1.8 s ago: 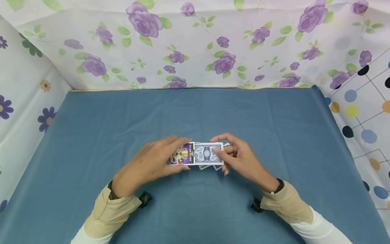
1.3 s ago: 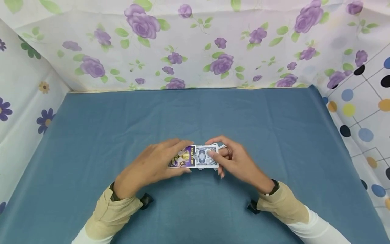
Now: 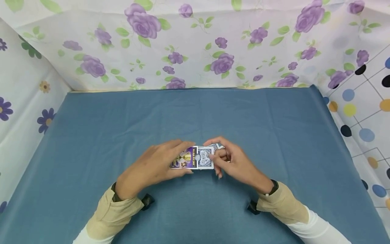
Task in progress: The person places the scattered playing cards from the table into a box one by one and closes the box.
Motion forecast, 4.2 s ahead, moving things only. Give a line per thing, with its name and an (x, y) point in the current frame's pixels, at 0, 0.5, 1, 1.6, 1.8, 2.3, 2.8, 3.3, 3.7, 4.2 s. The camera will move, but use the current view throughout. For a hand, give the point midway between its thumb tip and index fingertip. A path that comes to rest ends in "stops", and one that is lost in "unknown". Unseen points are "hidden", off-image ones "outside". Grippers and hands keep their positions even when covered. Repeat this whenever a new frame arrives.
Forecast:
purple playing card box: (184, 158) (186, 160) (188, 162) (187, 160) (183, 156) (181, 155) (181, 154) stops
blue-backed playing card: hidden hidden hidden hidden (210, 154) (210, 154) (210, 152) (212, 151) (215, 145) (218, 139)
left hand: (191, 158) (192, 159) (195, 162) (194, 160) (189, 156) (187, 155) (187, 154) stops
right hand: (204, 150) (202, 153) (199, 156) (200, 154) (208, 144) (211, 148) (215, 149) (220, 149) (221, 141) (227, 133)

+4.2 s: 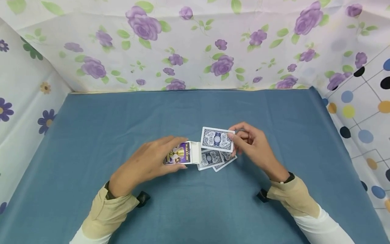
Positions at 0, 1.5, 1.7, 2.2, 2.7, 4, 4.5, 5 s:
purple playing card box: (179, 153) (177, 153) (178, 155) (178, 155) (180, 156) (184, 159) (186, 162) (186, 162)
blue-backed playing card: (218, 140) (210, 153) (209, 154) (209, 154) (206, 156) (202, 159) (202, 163) (202, 162)
left hand: (185, 153) (184, 153) (186, 154) (186, 155) (187, 156) (190, 159) (193, 162) (193, 162)
right hand: (226, 134) (217, 146) (217, 146) (217, 145) (214, 148) (211, 158) stops

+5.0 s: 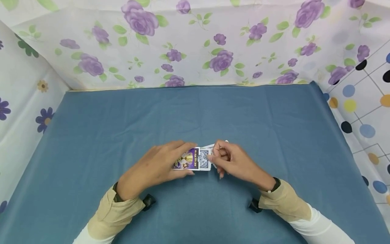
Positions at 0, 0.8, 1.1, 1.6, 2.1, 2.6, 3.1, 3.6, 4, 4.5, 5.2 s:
purple playing card box: (185, 159) (189, 163) (190, 163) (191, 165) (184, 156) (183, 155) (181, 153) (179, 151) stops
blue-backed playing card: (204, 164) (204, 164) (204, 164) (204, 164) (204, 164) (204, 164) (210, 154) (210, 154) (211, 154) (213, 144) (218, 133)
left hand: (193, 159) (196, 162) (197, 164) (197, 164) (190, 156) (189, 155) (187, 153) (186, 151) stops
right hand: (210, 158) (207, 158) (205, 158) (203, 159) (210, 145) (212, 147) (213, 151) (216, 153) (218, 152) (217, 148) (223, 137)

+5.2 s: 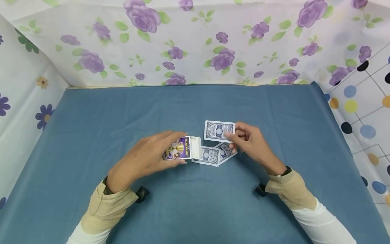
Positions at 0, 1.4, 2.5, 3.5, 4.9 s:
purple playing card box: (178, 148) (176, 148) (178, 150) (178, 150) (185, 155)
blue-backed playing card: (219, 131) (209, 144) (206, 149) (202, 149) (202, 156)
left hand: (184, 148) (183, 147) (185, 150) (186, 150) (191, 156)
right hand: (224, 135) (214, 145) (210, 146) (214, 144) (208, 155)

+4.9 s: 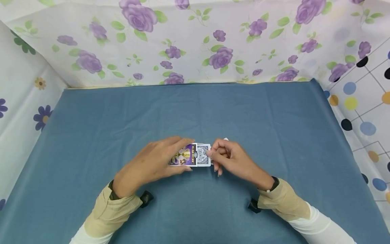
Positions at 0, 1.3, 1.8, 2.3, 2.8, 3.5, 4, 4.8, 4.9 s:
purple playing card box: (183, 155) (190, 162) (190, 163) (185, 156) (180, 151) stops
blue-backed playing card: (205, 159) (205, 159) (205, 159) (205, 159) (205, 159) (208, 155) (208, 156) (212, 147) (215, 143)
left hand: (190, 155) (196, 162) (197, 161) (191, 157) (186, 151) stops
right hand: (207, 155) (198, 154) (198, 155) (201, 150) (211, 145) (213, 155) (216, 155) (219, 144) (221, 139)

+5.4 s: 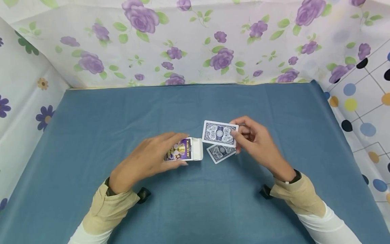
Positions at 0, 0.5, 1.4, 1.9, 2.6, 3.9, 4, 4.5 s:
purple playing card box: (179, 150) (179, 149) (180, 152) (184, 154) (184, 156) (191, 161) (190, 161) (186, 155)
blue-backed playing card: (220, 134) (211, 144) (207, 151) (201, 155) (201, 155) hidden hidden hidden
left hand: (185, 150) (185, 149) (187, 151) (190, 155) (191, 155) (197, 162) (197, 162) (192, 156)
right hand: (228, 130) (218, 138) (212, 143) (207, 146) (205, 147) (198, 155) (198, 155) (206, 145)

